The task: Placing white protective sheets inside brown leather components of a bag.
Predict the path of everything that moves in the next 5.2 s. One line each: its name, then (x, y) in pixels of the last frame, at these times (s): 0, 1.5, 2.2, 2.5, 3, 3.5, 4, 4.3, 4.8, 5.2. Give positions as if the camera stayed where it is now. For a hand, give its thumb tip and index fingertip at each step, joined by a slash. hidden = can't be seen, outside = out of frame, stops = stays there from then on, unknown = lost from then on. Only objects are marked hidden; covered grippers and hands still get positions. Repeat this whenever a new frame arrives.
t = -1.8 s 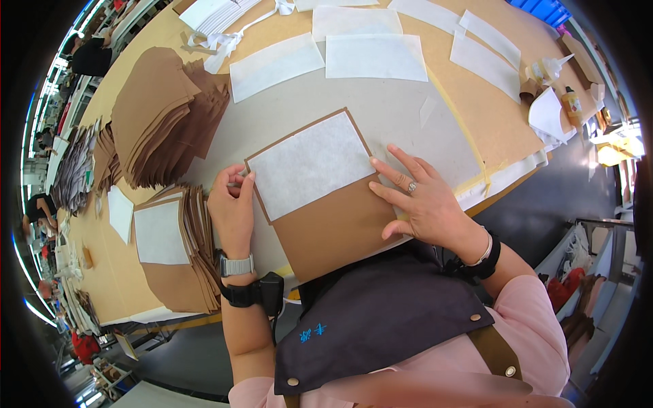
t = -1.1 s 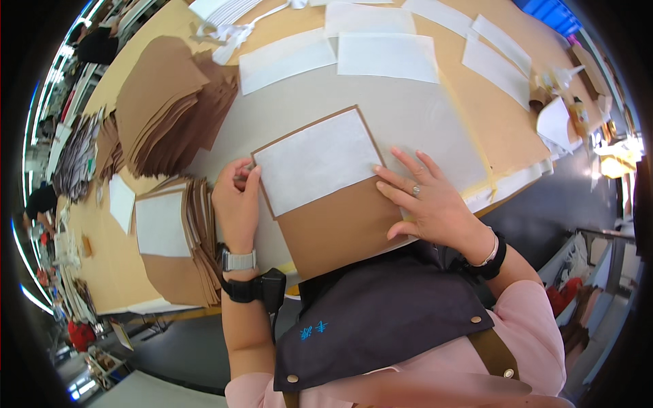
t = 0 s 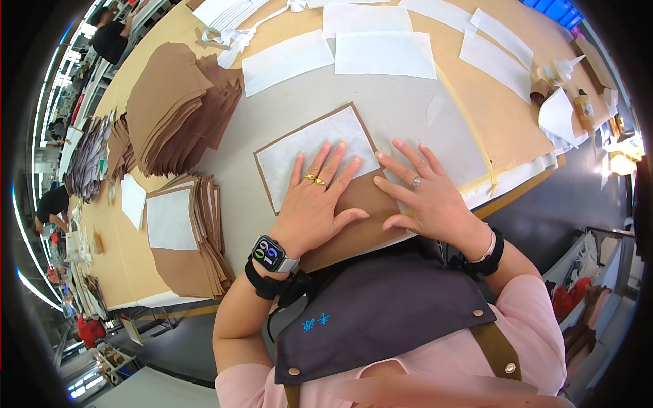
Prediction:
brown leather panel with white sheet attached: (329, 190) (329, 190) (329, 190) (329, 190) (329, 190) (329, 190) (333, 192) (340, 222) (344, 214) (344, 216)
left hand: (363, 214)/(356, 160) (364, 211)/(357, 159) (362, 206)/(355, 156) (360, 196)/(347, 149) (337, 158)/(300, 128) (298, 174)/(255, 151) (317, 207)/(282, 175) (293, 214)/(274, 196) (287, 198)/(277, 192) (290, 197)/(276, 188)
right hand: (386, 227)/(381, 183) (384, 225)/(380, 181) (357, 134)/(345, 109) (345, 134)/(335, 107) (347, 129)/(335, 102) (345, 130)/(333, 102) (352, 119)/(347, 87) (317, 189)/(311, 177) (298, 195)/(306, 186) (300, 193)/(305, 182)

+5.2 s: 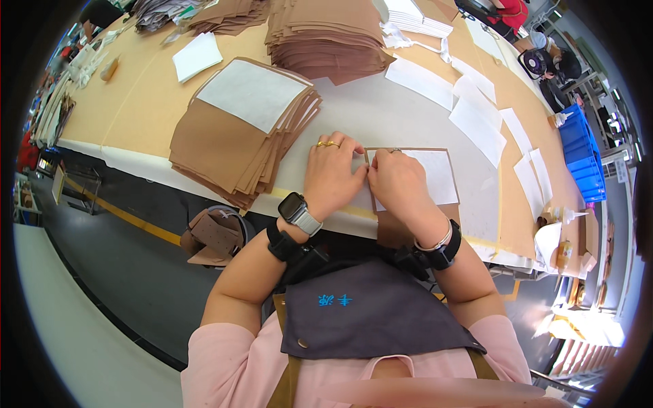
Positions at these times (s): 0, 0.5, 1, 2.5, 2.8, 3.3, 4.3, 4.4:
brown leather panel with white sheet attached: (414, 204) (413, 204) (413, 204) (416, 205) (419, 204) (423, 201) (399, 212) (383, 198)
left hand: (363, 167)/(358, 151) (364, 165)/(359, 149) (363, 165)/(358, 148) (367, 188)/(344, 144) (381, 192)/(371, 151) (372, 193)/(380, 159) (376, 191)/(374, 189) (345, 168)/(343, 158)
right hand: (373, 170)/(379, 165) (378, 169)/(383, 170) (381, 169)/(382, 167) (414, 196)/(424, 173) (415, 195)/(428, 175) (437, 209)/(453, 188) (405, 259)/(404, 230) (413, 247)/(426, 204)

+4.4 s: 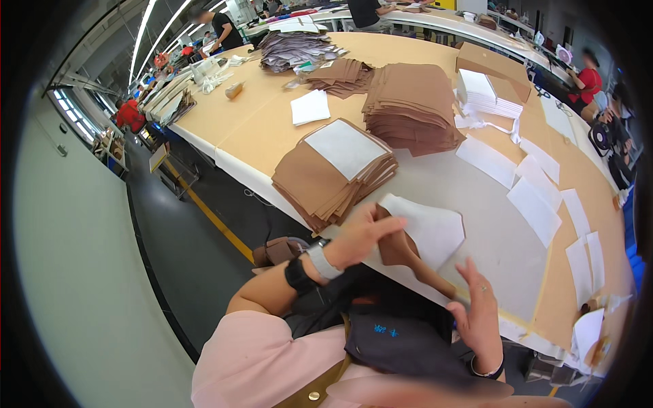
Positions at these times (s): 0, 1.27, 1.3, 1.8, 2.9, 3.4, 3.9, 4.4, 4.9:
brown leather panel with white sheet attached: (420, 245) (340, 163) stops
brown leather panel: (410, 87) (410, 87) (410, 87) (430, 89) (453, 248) (454, 242) stops
white rectangular protective sheet: (488, 160) (488, 160) (488, 160) (488, 160) (485, 160) (497, 122) (469, 174) (457, 167) (459, 170)
left hand: (399, 218)/(402, 213) (419, 105)/(424, 96) (417, 105)/(422, 98) (433, 103)/(427, 98) (463, 259)/(473, 230) (469, 241)/(473, 218) (458, 173)/(460, 169) (438, 163)/(440, 151) (455, 186)/(456, 166)
right hand: (444, 304)/(462, 265) (469, 276)/(479, 263) (469, 276)/(478, 264) (468, 280)/(478, 267) (482, 183)/(487, 177) (503, 146)/(502, 144) (489, 192)/(487, 176) (527, 202)/(525, 190) (505, 183)/(510, 180)

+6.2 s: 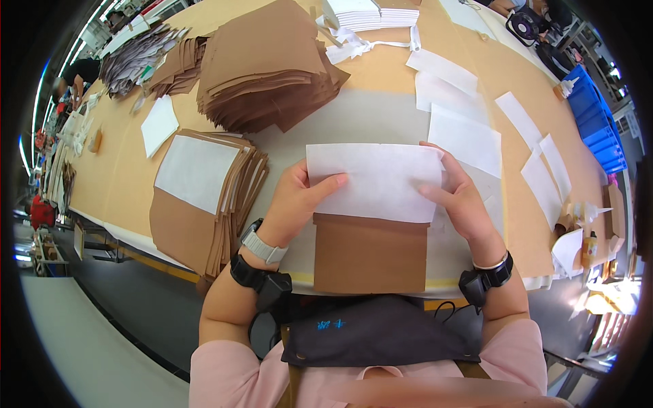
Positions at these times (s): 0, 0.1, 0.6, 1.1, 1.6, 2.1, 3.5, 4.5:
white rectangular protective sheet: (373, 182) (373, 185) (386, 194) (382, 193) (380, 195) (377, 195) stops
left hand: (343, 180)/(345, 164) (344, 180)/(346, 165) (353, 189)/(354, 173) (315, 170)/(308, 151) (317, 177)/(315, 172) (320, 181)/(321, 173) (321, 182)/(322, 173) (316, 186)/(323, 174)
right hand: (420, 183)/(418, 151) (413, 190)/(418, 153) (428, 192)/(429, 171) (422, 190)/(416, 184) (418, 194)/(412, 188) (418, 194)/(412, 188) (417, 195)/(412, 190) (428, 191)/(431, 204)

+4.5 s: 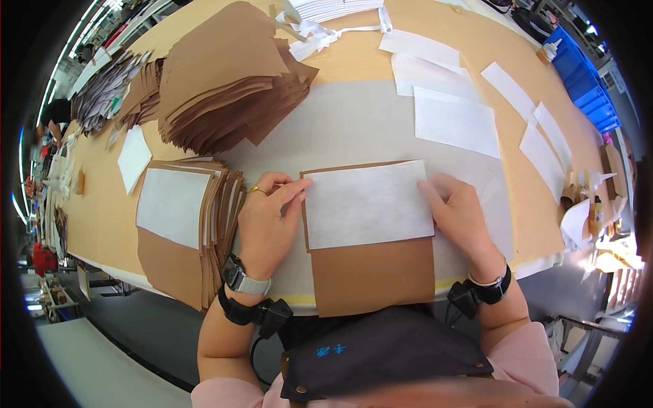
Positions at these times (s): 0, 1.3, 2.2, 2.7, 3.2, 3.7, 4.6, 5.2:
right hand: (423, 185)/(427, 197) (418, 185)/(430, 201) (358, 204)/(356, 163) (385, 189)/(380, 150) (396, 189)/(391, 145) (302, 360)/(252, 313) (363, 215)/(378, 164) (394, 282)/(373, 257)

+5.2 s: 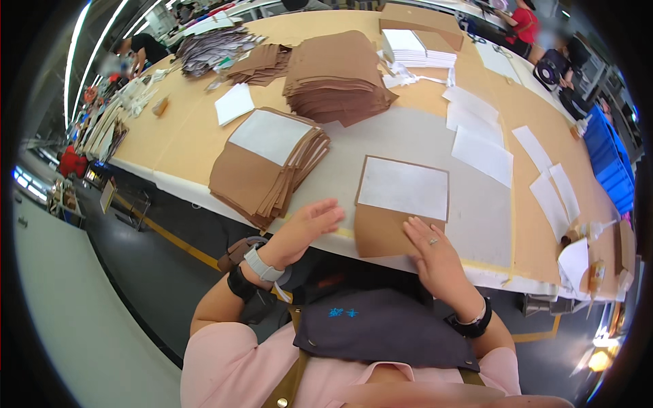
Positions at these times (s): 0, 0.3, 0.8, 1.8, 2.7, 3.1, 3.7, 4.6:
brown leather panel: (401, 211) (393, 218) (282, 152) (260, 154) stops
white rectangular protective sheet: (404, 188) (395, 197) (289, 125) (269, 136) stops
brown leather panel: (333, 59) (333, 59) (333, 59) (333, 59) (333, 59) (333, 59) (344, 54) (351, 69)
left hand: (340, 208)/(340, 203) (366, 190)/(375, 199) (259, 128)/(258, 113) (373, 203)/(357, 72) (361, 119)/(359, 68) (340, 79)/(341, 69) (332, 74)/(324, 71) (368, 100)/(369, 95)
right hand: (412, 259)/(404, 225) (398, 268)/(384, 233) (419, 250)/(428, 210) (431, 215)/(440, 185) (423, 218)/(429, 186) (423, 221)/(431, 189) (420, 221)/(426, 191) (426, 221)/(443, 190)

